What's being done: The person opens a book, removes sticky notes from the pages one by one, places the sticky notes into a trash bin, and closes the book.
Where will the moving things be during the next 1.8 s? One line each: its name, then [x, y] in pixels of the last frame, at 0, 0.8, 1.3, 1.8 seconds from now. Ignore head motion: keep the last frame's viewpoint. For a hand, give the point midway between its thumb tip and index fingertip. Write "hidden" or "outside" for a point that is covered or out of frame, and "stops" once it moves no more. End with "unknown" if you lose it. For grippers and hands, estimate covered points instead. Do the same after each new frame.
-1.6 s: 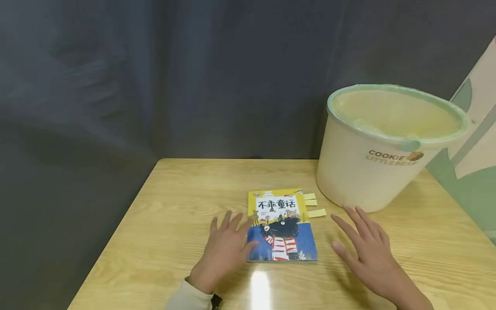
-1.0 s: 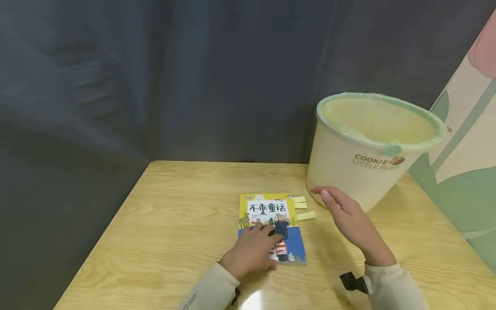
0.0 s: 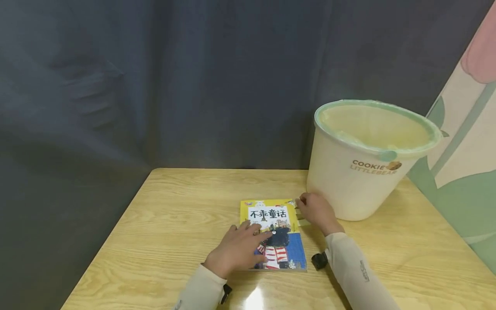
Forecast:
yellow sticky tab: [299, 203] [297, 202] [293, 191] [284, 184]
left hand: [276, 247] [228, 232] [236, 222] [243, 218]
right hand: [304, 204] [306, 202] [302, 196] [295, 187]

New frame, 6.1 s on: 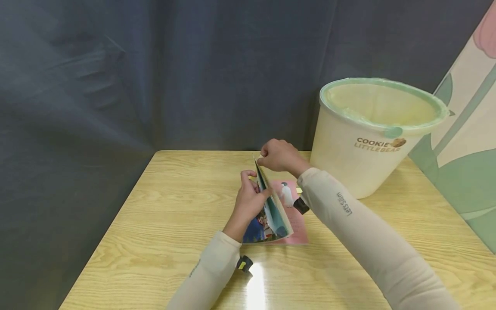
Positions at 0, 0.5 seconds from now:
yellow sticky tab: [260, 158] [275, 167]
left hand: [270, 181] [248, 175]
right hand: [271, 162] [288, 164]

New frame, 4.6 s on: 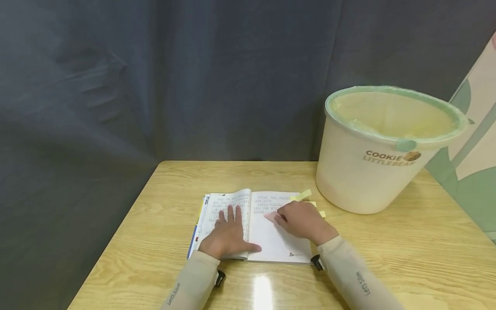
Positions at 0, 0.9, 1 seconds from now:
pink square sticky note: [275, 218] [302, 193] [307, 180]
right hand: [285, 222] [311, 192] [321, 180]

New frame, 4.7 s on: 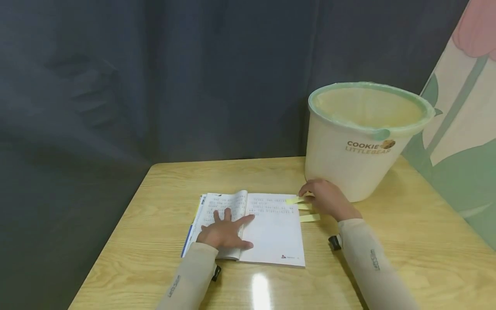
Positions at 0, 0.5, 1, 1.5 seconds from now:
yellow sticky tab: [295, 201] [295, 200] [302, 193] [303, 175]
right hand: [308, 200] [306, 198] [314, 195] [314, 176]

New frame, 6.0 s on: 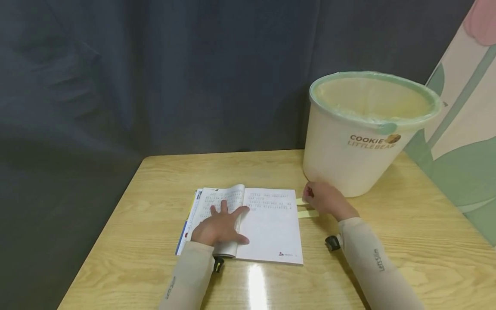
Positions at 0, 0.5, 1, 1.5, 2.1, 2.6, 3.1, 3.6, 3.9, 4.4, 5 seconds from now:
yellow sticky tab: [301, 201] [301, 201] [301, 201] [298, 198] [299, 195] [299, 195] [296, 194] [288, 189] [286, 190] [287, 192] [286, 195]
left hand: [253, 224] [252, 217] [244, 208] [255, 208] [264, 207] [263, 206] [268, 210] [287, 217] [297, 219] [288, 219] [275, 211]
right hand: [311, 198] [309, 201] [306, 196] [299, 192] [304, 189] [304, 188] [300, 189] [293, 188] [291, 188] [294, 187] [295, 189]

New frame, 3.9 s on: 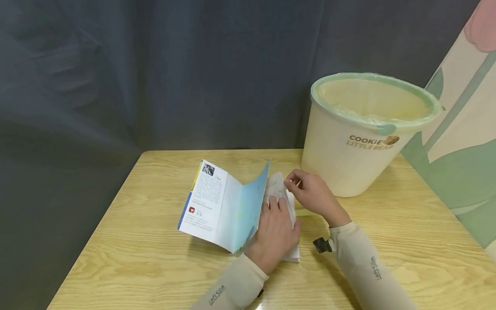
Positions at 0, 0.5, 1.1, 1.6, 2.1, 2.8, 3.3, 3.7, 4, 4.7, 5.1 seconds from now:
yellow sticky tab: [286, 186] [288, 188] [286, 191] [286, 192] [288, 194] [287, 195] [290, 199] [290, 201] [290, 198] [288, 191] [288, 191]
pink square sticky note: hidden hidden [269, 231] [269, 231] [269, 231] [269, 231] [269, 231] [269, 231] [269, 231] [259, 226] [253, 219]
left hand: [295, 214] [287, 214] [275, 206] [240, 193] [213, 199] [224, 203] [230, 204] [242, 220] [251, 228] [247, 220] [240, 217]
right hand: [291, 184] [294, 183] [295, 186] [296, 188] [296, 189] [296, 192] [303, 197] [306, 198] [286, 215] [274, 230] [271, 230]

